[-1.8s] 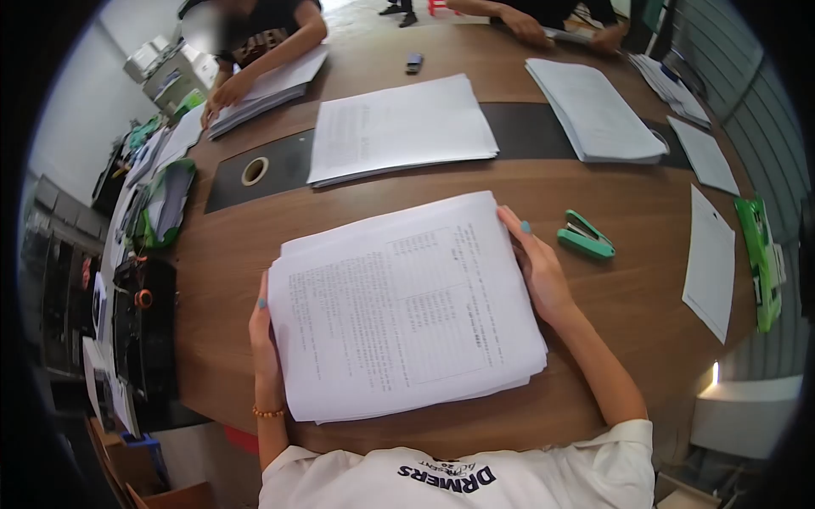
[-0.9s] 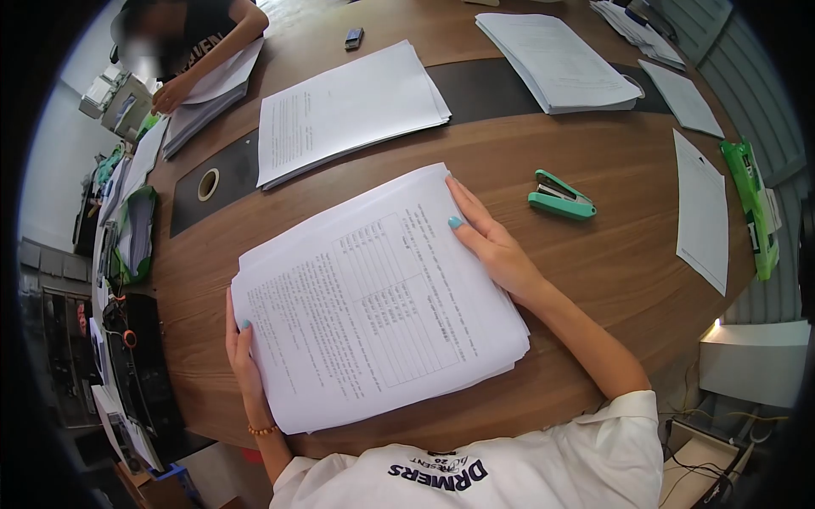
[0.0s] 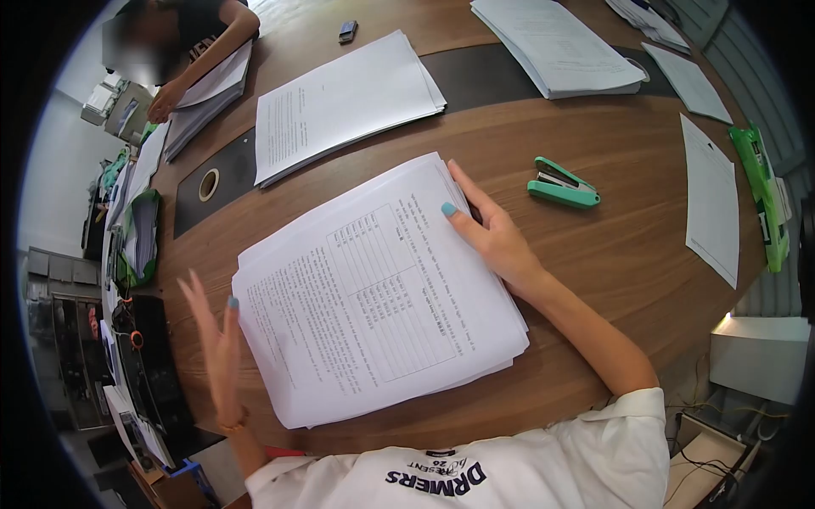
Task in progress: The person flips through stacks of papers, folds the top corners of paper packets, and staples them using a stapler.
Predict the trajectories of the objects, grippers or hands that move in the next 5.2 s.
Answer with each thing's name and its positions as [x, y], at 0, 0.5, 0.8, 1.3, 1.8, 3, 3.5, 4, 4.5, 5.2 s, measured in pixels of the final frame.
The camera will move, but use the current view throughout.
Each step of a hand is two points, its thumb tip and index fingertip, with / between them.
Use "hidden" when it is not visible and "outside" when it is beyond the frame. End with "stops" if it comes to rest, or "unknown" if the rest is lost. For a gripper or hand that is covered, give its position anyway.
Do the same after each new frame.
left hand: [230, 304]/[199, 274] [411, 192]/[409, 165] [408, 193]/[412, 168] [400, 195]/[410, 168] [402, 217]/[412, 172] [408, 214]/[410, 172] [408, 220]/[411, 168] stops
right hand: [447, 211]/[447, 168] [456, 218]/[450, 179] [454, 221]/[447, 177] [451, 220]/[441, 175] [430, 237]/[439, 180] [450, 214]/[441, 179] [461, 204]/[443, 174] [465, 203]/[444, 175] [459, 202]/[440, 176] [440, 223]/[439, 174]

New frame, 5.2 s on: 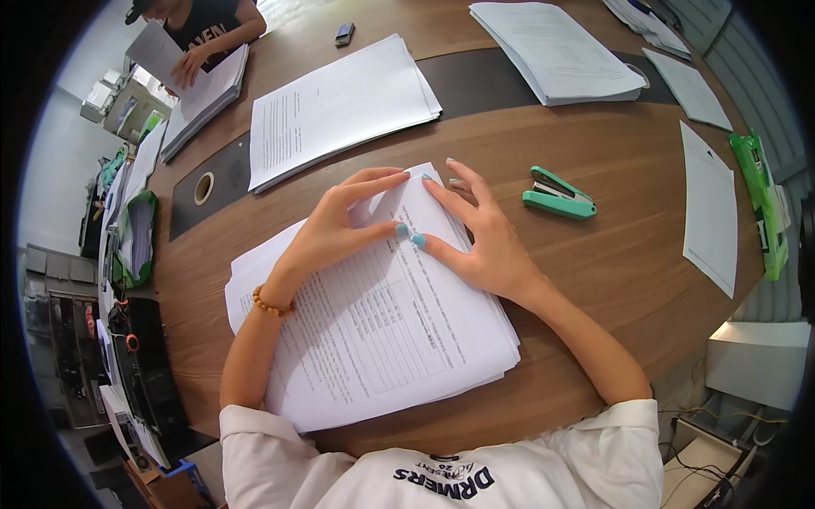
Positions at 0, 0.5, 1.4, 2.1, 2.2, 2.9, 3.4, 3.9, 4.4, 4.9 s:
left hand: [400, 232]/[408, 181] [393, 239]/[377, 215] [377, 238]/[377, 233] [381, 240]/[379, 236] [379, 239]/[378, 235] [383, 249]/[375, 239] [384, 233]/[377, 214] [384, 249]/[376, 241] [384, 244]/[379, 233] [382, 250]/[384, 241]
right hand: [433, 235]/[432, 185] [427, 245]/[417, 196] [431, 239]/[428, 196] [462, 227]/[437, 172] [549, 347]/[464, 295] [429, 262]/[434, 193] [439, 242]/[414, 206] [438, 262]/[427, 195] [434, 248]/[413, 200] [433, 247]/[430, 192]

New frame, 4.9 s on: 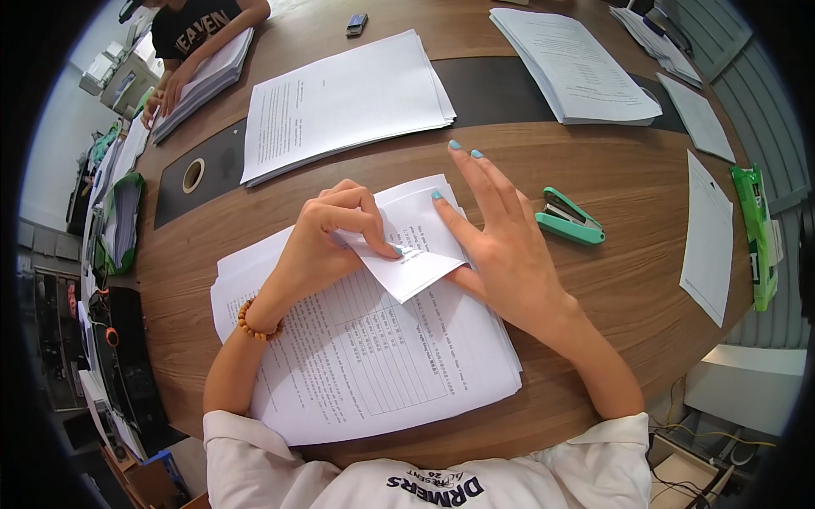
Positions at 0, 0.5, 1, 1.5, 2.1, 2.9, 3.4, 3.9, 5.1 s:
left hand: [387, 265]/[391, 257] [382, 263]/[389, 252] [383, 263]/[389, 257] [379, 258]/[380, 254] [374, 254]/[384, 254] [378, 267]/[378, 261] [377, 267]/[374, 264] [385, 241]/[399, 185] [380, 227]/[410, 179]
right hand: [441, 266]/[444, 207] [442, 261]/[433, 206] [443, 258]/[441, 213] [452, 249]/[446, 198] [483, 186]/[479, 190] [440, 223]/[436, 208] [435, 230]/[432, 205] [438, 212]/[434, 205] [450, 233]/[445, 191]

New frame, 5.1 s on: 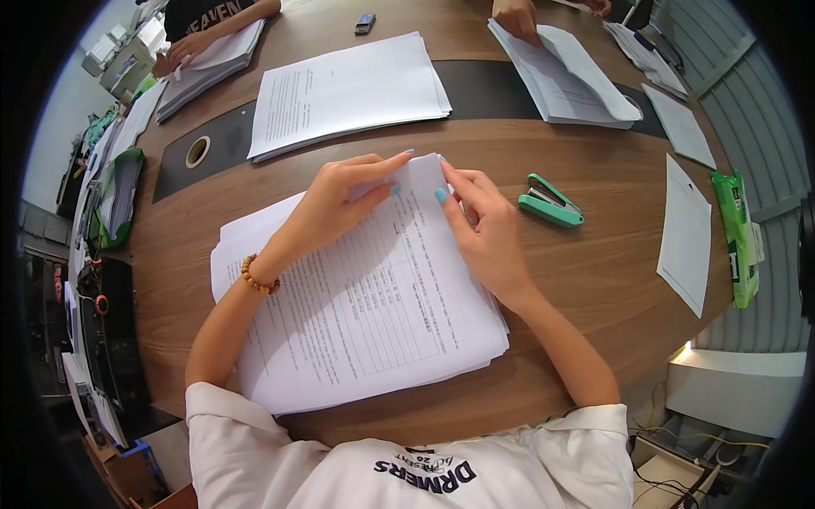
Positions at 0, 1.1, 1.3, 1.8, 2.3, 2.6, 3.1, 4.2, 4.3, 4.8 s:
green stapler: [550, 204] [550, 204] [550, 204] [550, 204] [545, 186] [528, 140] [470, 163] [469, 169] [470, 172] [485, 153]
left hand: [382, 195]/[413, 153] [391, 181]/[414, 158] [392, 179]/[414, 159] [394, 182]/[412, 163] [395, 180]/[414, 160] [395, 181]/[412, 159] [399, 180]/[414, 160] [420, 192]/[420, 167] [424, 194]/[426, 168] [377, 199]/[387, 176]
right hand: [446, 200]/[443, 165] [442, 184]/[436, 155] [441, 184]/[437, 154] [469, 179]/[478, 142] [535, 190]/[544, 172] [530, 132]/[520, 125] [454, 191]/[462, 159] [446, 194]/[456, 165] [450, 196]/[458, 168] [463, 176]/[463, 147]

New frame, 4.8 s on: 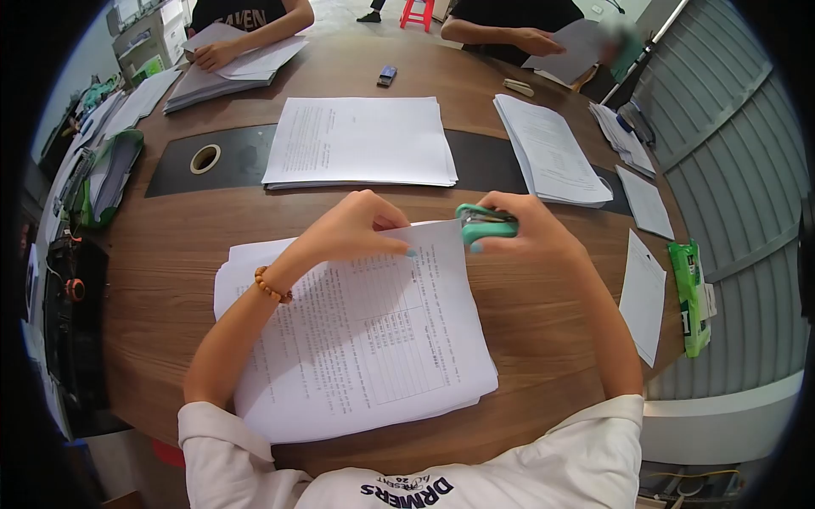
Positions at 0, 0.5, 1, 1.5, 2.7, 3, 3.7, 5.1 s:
green stapler: [486, 224] [532, 254] [529, 261] [526, 267] stops
printed paper packet: [363, 330] [359, 319] [446, 144] [371, 93] [356, 134] [368, 145] stops
left hand: [403, 252]/[410, 233] [341, 245]/[354, 241] [352, 81]/[363, 70] [229, 177]/[237, 163] [266, 199]/[271, 173] [290, 171]/[292, 155] [421, 272]/[423, 232] [424, 272]/[426, 231]
right hand: [478, 245]/[480, 220] [521, 266]/[531, 247] [488, 211]/[478, 184] [395, 106]/[369, 101] [388, 163]/[379, 149] [493, 233]/[487, 222] [459, 285]/[462, 250] [470, 277]/[459, 249]

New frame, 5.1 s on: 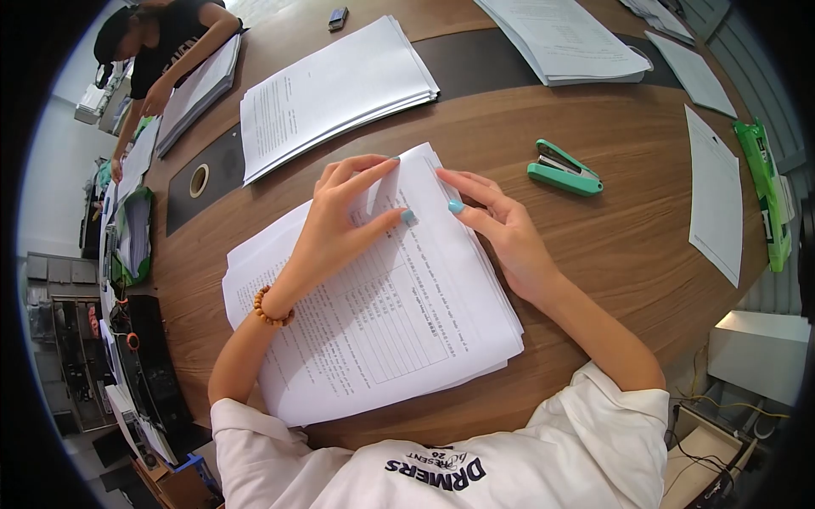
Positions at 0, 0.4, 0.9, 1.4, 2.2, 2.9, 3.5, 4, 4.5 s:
left hand: [402, 220]/[393, 169] [391, 211]/[391, 165] [387, 211]/[394, 168] [387, 213]/[392, 167] [388, 214]/[382, 171] [372, 223]/[375, 209] [362, 228]/[377, 220] [364, 226]/[372, 225] [369, 213]/[374, 193]
right hand: [456, 212]/[441, 176] [454, 215]/[441, 175] [430, 229]/[436, 165] [430, 226]/[427, 185] [424, 211]/[419, 180] [433, 199]/[418, 182] [423, 201]/[421, 186] [437, 186]/[428, 162] [430, 201]/[426, 187]

